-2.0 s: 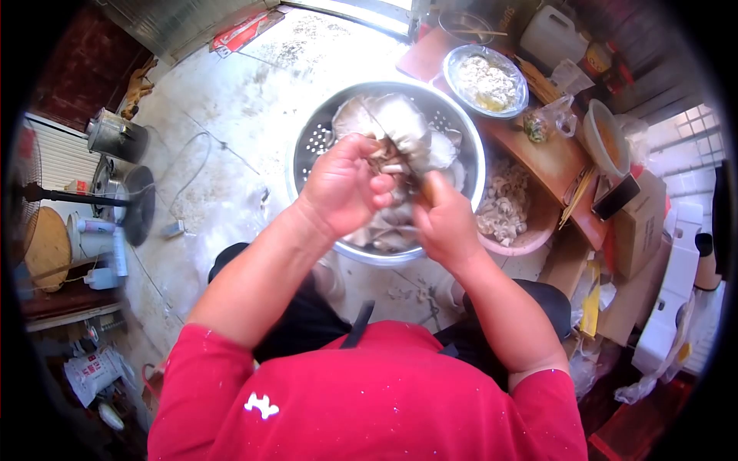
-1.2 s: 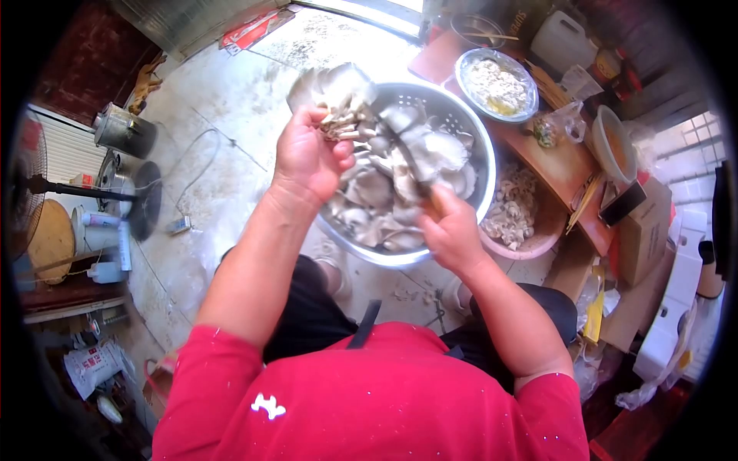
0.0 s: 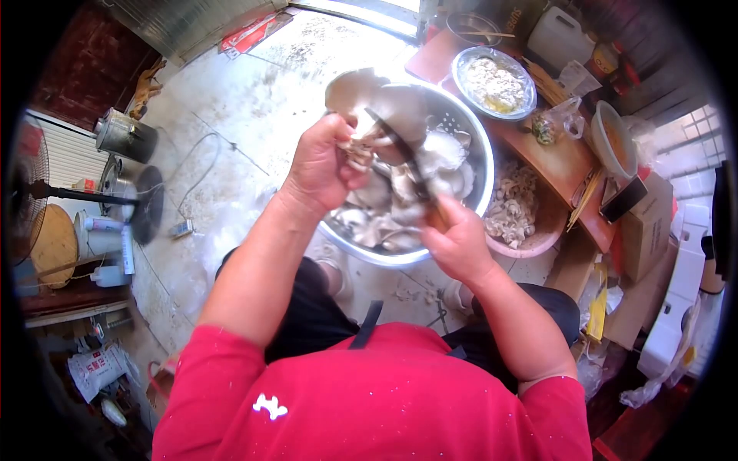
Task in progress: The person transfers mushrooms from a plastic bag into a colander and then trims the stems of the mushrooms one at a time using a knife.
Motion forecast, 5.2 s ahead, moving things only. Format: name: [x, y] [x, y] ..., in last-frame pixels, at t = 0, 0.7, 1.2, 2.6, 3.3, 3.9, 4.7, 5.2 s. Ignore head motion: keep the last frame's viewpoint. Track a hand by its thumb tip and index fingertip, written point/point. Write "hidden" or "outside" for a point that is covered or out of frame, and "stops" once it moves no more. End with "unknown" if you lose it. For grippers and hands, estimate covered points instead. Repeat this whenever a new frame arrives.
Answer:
large oyster mushroom cluster: [371, 115] [355, 106] [361, 112] [377, 149] [379, 123] [386, 127] [375, 127] [386, 132]
left hand: [347, 128]/[354, 131] [337, 123]/[335, 125] [343, 123]/[349, 121] [376, 172]/[371, 159] [353, 134]/[360, 134] [389, 145]/[387, 141] [357, 130]/[370, 132] [370, 139]/[381, 137]
right hand: [420, 221]/[420, 209] [426, 225]/[428, 214] [434, 233]/[431, 217] [435, 223]/[436, 212] [431, 219]/[431, 210] [432, 221]/[430, 211] [432, 220]/[430, 212] [426, 224]/[422, 220]

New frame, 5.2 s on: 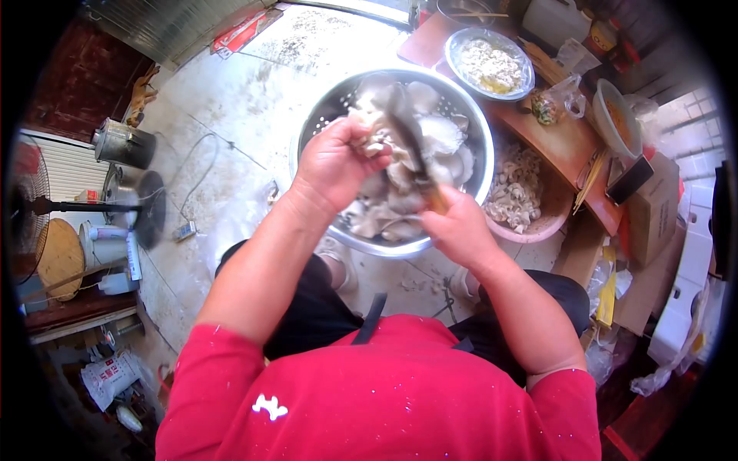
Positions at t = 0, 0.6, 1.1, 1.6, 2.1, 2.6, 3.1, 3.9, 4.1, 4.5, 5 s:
curved knife with wooden handle: [415, 156] [419, 158] [421, 159] [419, 160] [428, 161] [429, 158] [463, 117] [491, 114] [444, 152] [432, 152] [441, 149]
large oyster mushroom cluster: [375, 119] [376, 127] [369, 116] [366, 106] [360, 97] [361, 96] [422, 164] [396, 114] [389, 105] [392, 108] [407, 119]
left hand: [359, 127]/[371, 124] [366, 132]/[378, 128] [357, 123]/[368, 118] [356, 119]/[360, 112] [346, 123]/[340, 100] [348, 118]/[339, 101] [419, 181]/[416, 166] [380, 119]/[392, 118] [373, 108]/[390, 106] [375, 111]/[397, 104] [400, 128]/[413, 122]
right hand: [422, 212]/[419, 208] [431, 210]/[424, 201] [433, 214]/[431, 213] [434, 215]/[431, 210] [436, 213]/[434, 207] [439, 214]/[437, 209] [462, 168]/[474, 162] [490, 182]/[490, 174] [452, 207]/[452, 196] [440, 212]/[442, 199] [440, 209]/[441, 198]

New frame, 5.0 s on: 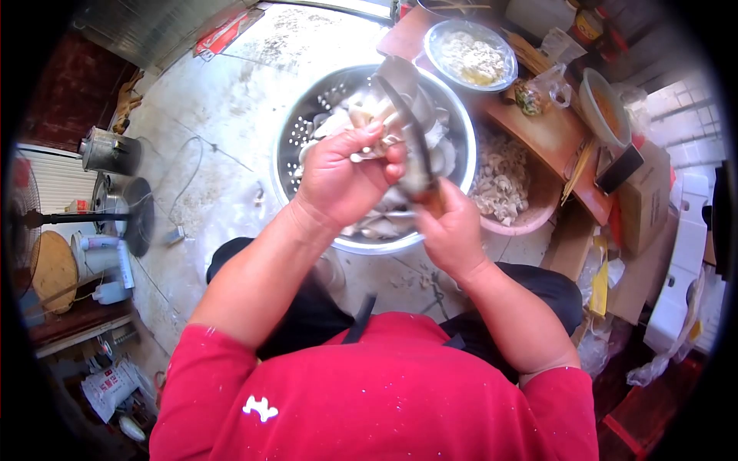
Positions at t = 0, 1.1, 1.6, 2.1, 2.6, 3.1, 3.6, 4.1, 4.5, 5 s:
curved knife with wooden handle: [417, 144] [374, 128] [387, 142] [393, 138] [400, 135] [398, 148] [413, 150] [553, 106] [469, 101] [354, 126]
large oyster mushroom cluster: [378, 115] [350, 141] [337, 114] [344, 126] [381, 152] [347, 123] [341, 119] [488, 141] hidden hidden
clear plastic bag: [231, 213] [231, 213] [231, 213] [231, 213] [231, 213] [231, 213] [231, 213] [231, 213] [231, 213] [227, 252]
left hand: [371, 125]/[385, 118] [343, 135]/[357, 133] [317, 117]/[332, 116] [327, 117]/[343, 109] [376, 167]/[384, 145] [357, 136]/[358, 119] [344, 130]/[346, 111] [470, 130]/[457, 104] [237, 104]/[251, 78] [256, 263]/[260, 260]
right hand: [419, 206]/[420, 194] [384, 184]/[384, 174] [393, 192]/[396, 178] [397, 190]/[397, 176] [407, 199]/[402, 190] [405, 207]/[403, 203] [409, 207]/[408, 202] [494, 167]/[498, 155] [436, 185]/[441, 174] [347, 203]/[348, 192]

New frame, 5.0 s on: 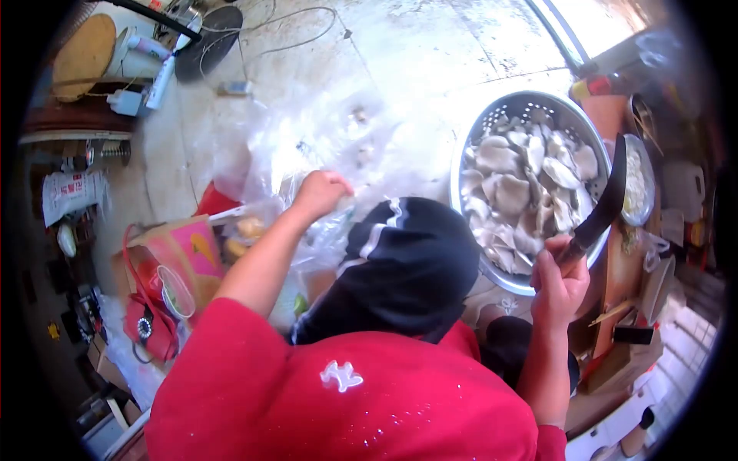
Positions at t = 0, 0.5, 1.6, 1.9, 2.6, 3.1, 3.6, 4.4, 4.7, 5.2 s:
curved knife with wooden handle: [603, 211] [594, 173] [567, 135] [558, 141] [557, 192] [609, 291] [578, 377] [656, 323] [660, 309] [661, 282]
small oyster mushroom bunch: [362, 150] [362, 150] hidden hidden [337, 174] [489, 306] [550, 362] [604, 337] [604, 318] [603, 231]
clear plastic bag: [317, 156] [328, 141] [333, 138] [336, 135] [391, 141] stops
left hand: [339, 188]/[343, 187] [371, 106]/[372, 108] [367, 149]/[359, 148] [385, 146]/[379, 146] [334, 176]/[331, 170] [471, 326]/[476, 293] [570, 369]/[578, 346] [621, 345]/[613, 326] [622, 307]/[609, 308] [620, 226]/[616, 224]
right hand: [542, 252]/[549, 243] [532, 214]/[539, 205] [507, 184]/[514, 175] [505, 186]/[511, 178] [503, 248]/[511, 235] [531, 367]/[549, 343] [548, 413]/[552, 411] [610, 350]/[619, 343] [616, 333]/[623, 329] [622, 308]/[619, 310]

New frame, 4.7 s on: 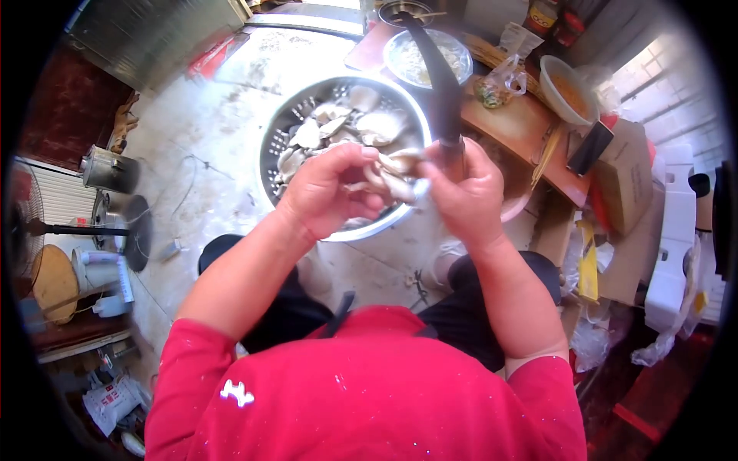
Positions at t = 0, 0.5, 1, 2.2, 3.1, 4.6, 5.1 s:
curved knife with wooden handle: [445, 95] [424, 83] [374, 131] [362, 136] [358, 138] [349, 152] [345, 141]
small oyster mushroom bunch: [392, 173] [334, 129] [308, 103] [321, 107] [343, 130] [293, 125] [300, 120]
left hand: [367, 151]/[376, 163] [325, 116]/[334, 117] [315, 110]/[310, 97] [304, 102]/[313, 100] [330, 128]/[335, 124] [291, 138]/[295, 131] [294, 123]/[291, 117]
right hand: [421, 167]/[431, 155] [408, 146]/[416, 150] [390, 181]/[394, 174] [380, 179]/[388, 175] [383, 173]/[385, 158] [378, 184]/[380, 173] [360, 185]/[362, 177]

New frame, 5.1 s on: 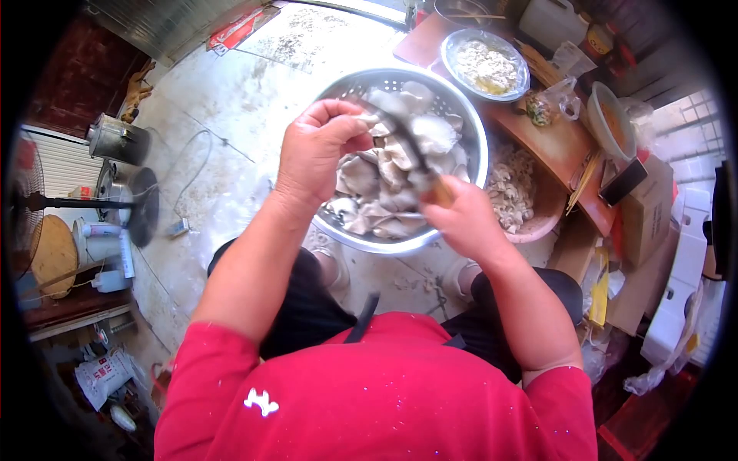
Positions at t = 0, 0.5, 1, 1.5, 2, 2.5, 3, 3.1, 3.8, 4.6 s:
curved knife with wooden handle: [413, 150] [414, 149] [412, 154] [412, 150] [419, 160] [414, 155] [419, 146] [432, 131] [537, 114] [373, 141]
small oyster mushroom bunch: [367, 119] [390, 134] [349, 118] [361, 109] [387, 129] [369, 115] [367, 120] [363, 118] hidden hidden
clear plastic bag: [227, 216] [227, 216] [227, 216] [227, 216] [227, 216] [227, 216] [227, 216] [227, 216] [227, 216] [242, 270]
left hand: [359, 122]/[355, 113] [379, 137]/[378, 129] [333, 127]/[337, 110] [351, 121]/[346, 105] [377, 142]/[375, 124] [361, 126]/[356, 109] [360, 131]/[354, 112] [359, 127]/[352, 110] [473, 144]/[477, 125] [289, 290]/[293, 284]
right hand: [426, 204]/[426, 193] [422, 202]/[420, 197] [420, 207]/[422, 200] [422, 209]/[422, 201] [426, 202]/[426, 193] [425, 207]/[424, 199] [427, 200]/[427, 194] [433, 194]/[432, 187] [478, 193]/[485, 181] [365, 212]/[364, 204]

